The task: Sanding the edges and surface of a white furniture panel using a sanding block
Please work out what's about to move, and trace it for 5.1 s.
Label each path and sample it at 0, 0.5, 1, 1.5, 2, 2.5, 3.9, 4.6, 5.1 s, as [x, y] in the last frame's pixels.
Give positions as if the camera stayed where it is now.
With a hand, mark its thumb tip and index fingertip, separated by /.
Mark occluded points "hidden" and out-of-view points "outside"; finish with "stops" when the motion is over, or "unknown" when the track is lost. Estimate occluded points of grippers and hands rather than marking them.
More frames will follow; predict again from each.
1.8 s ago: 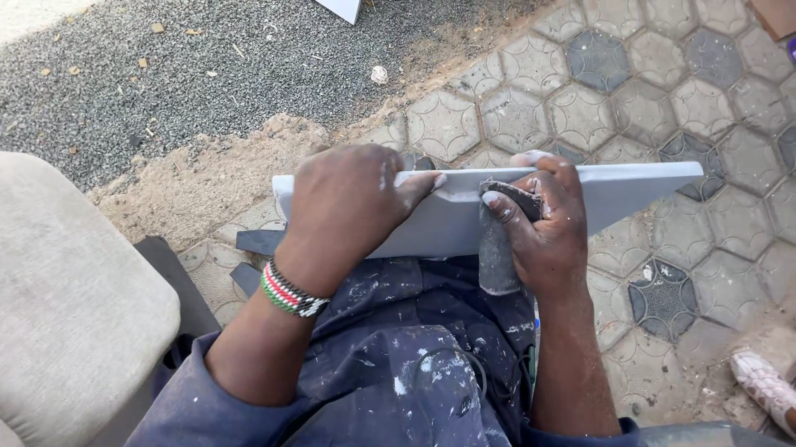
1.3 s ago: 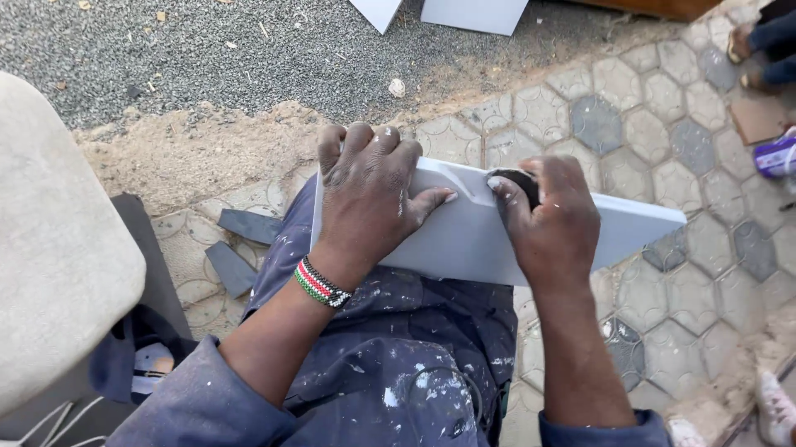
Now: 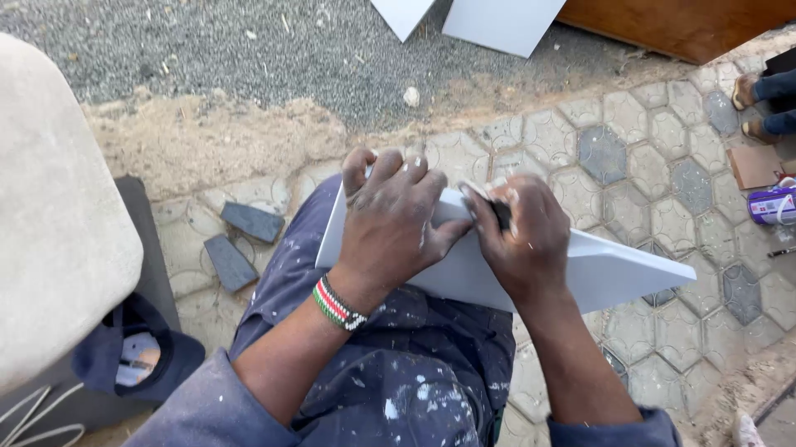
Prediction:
folded dark sandpaper: [495, 211] [494, 201] [505, 220] [539, 223] [503, 206] [483, 189] [513, 229] [463, 257] [494, 261]
left hand: [467, 218]/[435, 200] [469, 223]/[436, 186] [474, 218]/[440, 181] [473, 215]/[433, 176] [475, 226]/[443, 185] [473, 230]/[436, 195] [455, 226]/[438, 198] [435, 237]/[434, 223] [471, 252]/[438, 221]
right hand: [468, 192]/[501, 201] [468, 187]/[493, 186] [489, 211]/[509, 213] [514, 220]/[539, 218] [480, 192]/[504, 199] [454, 181]/[486, 176] [504, 234]/[513, 198] [482, 270]/[459, 230] [485, 263]/[481, 234]

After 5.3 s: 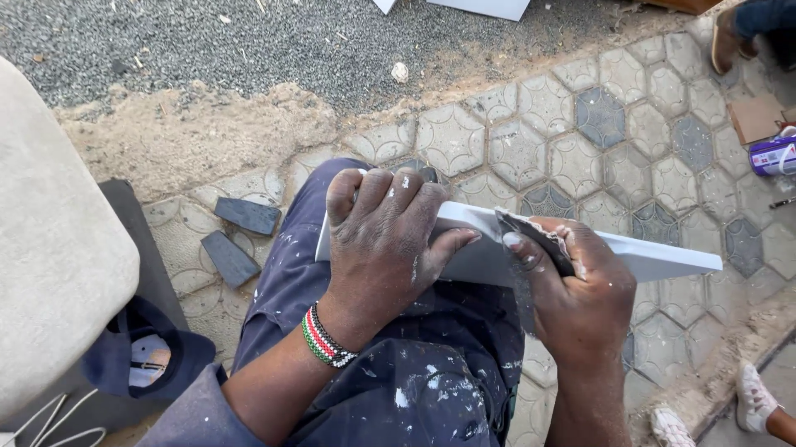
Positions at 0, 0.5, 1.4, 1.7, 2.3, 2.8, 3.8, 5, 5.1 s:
white furniture panel: [485, 251] [484, 260] [476, 256] [478, 256] [488, 240] [493, 239] [504, 244] [510, 221] [499, 225]
folded dark sandpaper: [532, 248] [503, 216] [516, 232] [509, 227] [522, 274] [513, 278] [479, 266] [401, 310] [466, 291]
left hand: [481, 233]/[436, 206] [481, 232]/[437, 209] [478, 234]/[438, 209] [477, 229]/[435, 215] [476, 223]/[438, 192] [426, 218]/[473, 206] [451, 233]/[446, 217] [426, 228]/[418, 219] [455, 246]/[448, 235]
right hand: [517, 237]/[528, 224] [474, 208]/[481, 200] [490, 227]/[501, 218] [484, 218]/[491, 211] [507, 261]/[519, 247] [517, 256]/[526, 242] [482, 268]/[475, 231] [400, 307]/[409, 308] [456, 293]/[466, 289]

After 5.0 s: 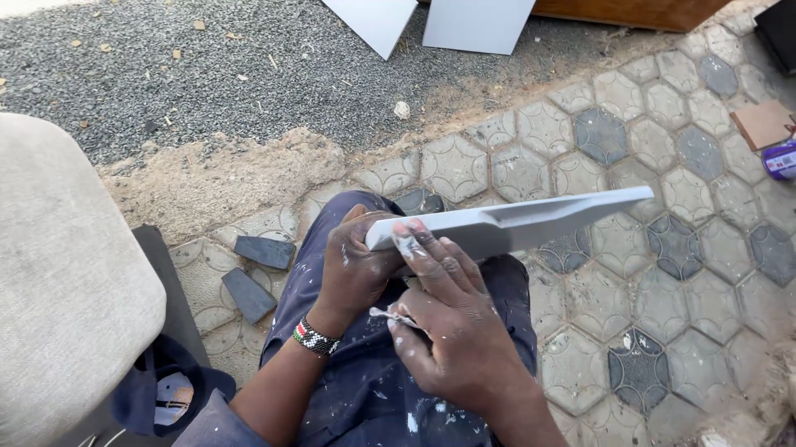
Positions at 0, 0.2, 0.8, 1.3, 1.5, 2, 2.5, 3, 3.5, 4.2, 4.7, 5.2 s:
white furniture panel: [498, 230] [488, 234] [489, 262] [487, 262] [484, 261] [485, 263] [490, 264] [501, 262] [482, 257] [492, 256] [483, 256] [484, 249]
folded dark sandpaper: [400, 318] [463, 300] [502, 301] [510, 294] [517, 291] [523, 283] [504, 301] [468, 306] [520, 251] [515, 239] [520, 243] [528, 244]
left hand: [420, 241]/[414, 235] [449, 257]/[442, 247] [475, 283]/[474, 270] [485, 292]/[479, 270] [471, 291]/[477, 265] [473, 291]/[479, 267] [475, 287]/[478, 263] [472, 281]/[466, 262] [387, 247]/[367, 228] [447, 236]/[473, 196] [493, 207]/[485, 196] [479, 199]/[474, 198]
right hand: [399, 315]/[408, 316] [454, 301]/[464, 297] [510, 315]/[499, 290] [514, 308]/[511, 280] [520, 300]/[512, 283] [523, 290]/[520, 275] [511, 306]/[503, 301] [464, 309]/[466, 298] [508, 252]/[518, 245] [503, 238]/[512, 230] [506, 243]/[516, 236] [513, 245]/[516, 235]

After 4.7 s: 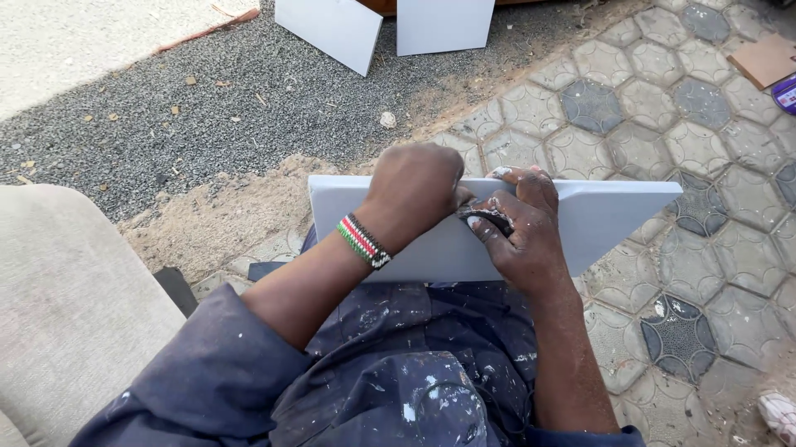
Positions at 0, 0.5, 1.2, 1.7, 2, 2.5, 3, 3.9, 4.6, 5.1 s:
white furniture panel: [454, 236] [450, 228] [466, 227] [481, 235] [467, 232] [485, 229] [458, 230] [463, 228] [449, 232] [441, 229]
folded dark sandpaper: [485, 217] [490, 217] [481, 256] [409, 277] [447, 274] [430, 289] [495, 267] [513, 263] [588, 187] [466, 188]
left hand: [456, 189]/[447, 180] [436, 182]/[433, 182] [446, 133]/[443, 181] [431, 128]/[438, 179] [433, 127]/[439, 174] [434, 134]/[435, 171] [437, 205]/[447, 196] [438, 189]/[464, 185] [403, 102]/[411, 126] [407, 125]/[420, 136]
right hand: [471, 219]/[480, 212] [475, 220]/[478, 210] [469, 250]/[472, 247] [400, 269]/[400, 272] [442, 274]/[446, 269] [419, 280]/[426, 279] [523, 241]/[531, 238] [517, 260]/[543, 232] [532, 211]/[493, 191] [483, 206]/[468, 171]

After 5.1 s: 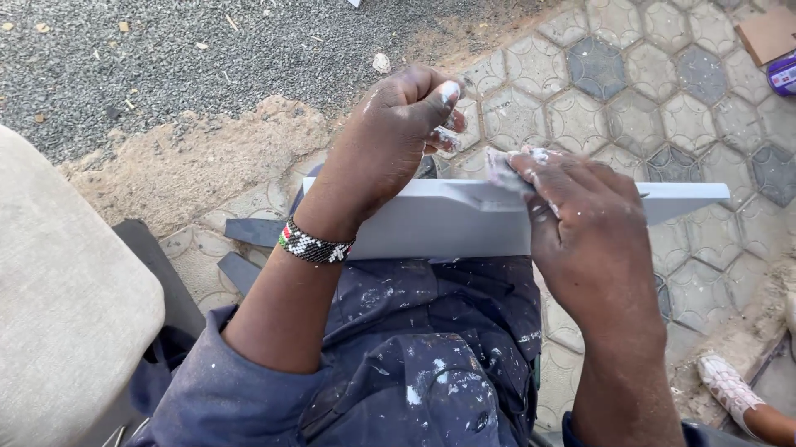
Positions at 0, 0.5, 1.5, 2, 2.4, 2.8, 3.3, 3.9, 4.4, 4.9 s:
white furniture panel: [479, 220] [476, 210] [484, 206] [484, 208] [478, 205] [482, 203] [472, 212] [469, 211] [472, 210] [488, 208]
folded dark sandpaper: [510, 174] [573, 188] [623, 165] [557, 175] [550, 185] [551, 185] [486, 187] [497, 169] [507, 161] [576, 190]
left hand: [454, 91]/[463, 106] [477, 131]/[469, 134] [475, 128]/[453, 146] [489, 117]/[466, 150] [494, 108]/[473, 140] [486, 122]/[464, 158] [482, 127]/[462, 161] [490, 126]/[463, 164] [493, 115]/[452, 167] [497, 138]/[465, 174]
right hand: [528, 196]/[515, 154] [600, 175]/[609, 144] [633, 189]/[625, 124] [559, 157]/[563, 153] [551, 160]/[558, 164] [571, 161]/[568, 163] [510, 168]/[503, 164] [493, 166]/[516, 170] [492, 158]/[520, 169] [554, 170]/[583, 189]

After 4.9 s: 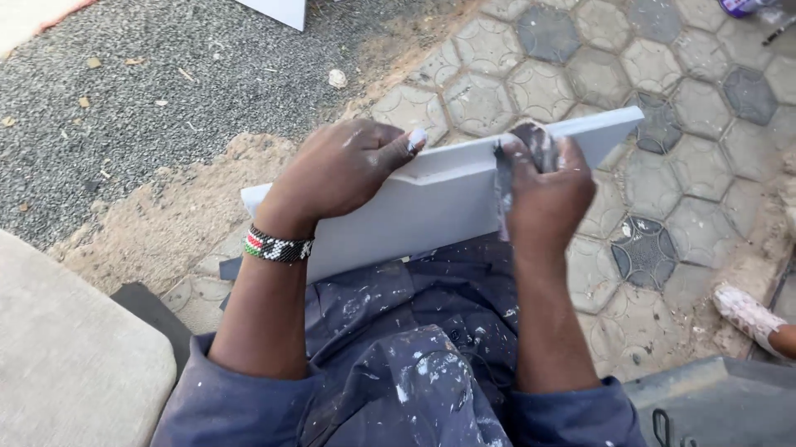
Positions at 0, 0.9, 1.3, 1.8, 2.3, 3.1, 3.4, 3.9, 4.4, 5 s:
white furniture panel: [435, 199] [450, 201] [446, 205] [446, 202] [445, 204] [448, 196] [441, 198] [446, 199] [454, 210] [443, 206]
folded dark sandpaper: [522, 161] [560, 188] [512, 188] [515, 184] [500, 190] [495, 191] [469, 197] [497, 198] [570, 180] [701, 144]
left hand: [423, 133]/[410, 172] [467, 162]/[465, 159] [493, 127]/[469, 154] [495, 121]/[468, 165] [486, 124]/[462, 167] [488, 121]/[464, 168] [485, 125]/[462, 161] [499, 125]/[482, 164] [498, 132]/[479, 175] [476, 167]/[452, 173]
right hand: [497, 147]/[529, 159] [566, 178]/[568, 176] [515, 167]/[523, 162] [520, 146]/[527, 166] [509, 159]/[510, 182] [496, 159]/[496, 181] [465, 169]/[473, 188] [499, 158]/[505, 179] [552, 152]/[564, 172] [716, 144]/[727, 145]

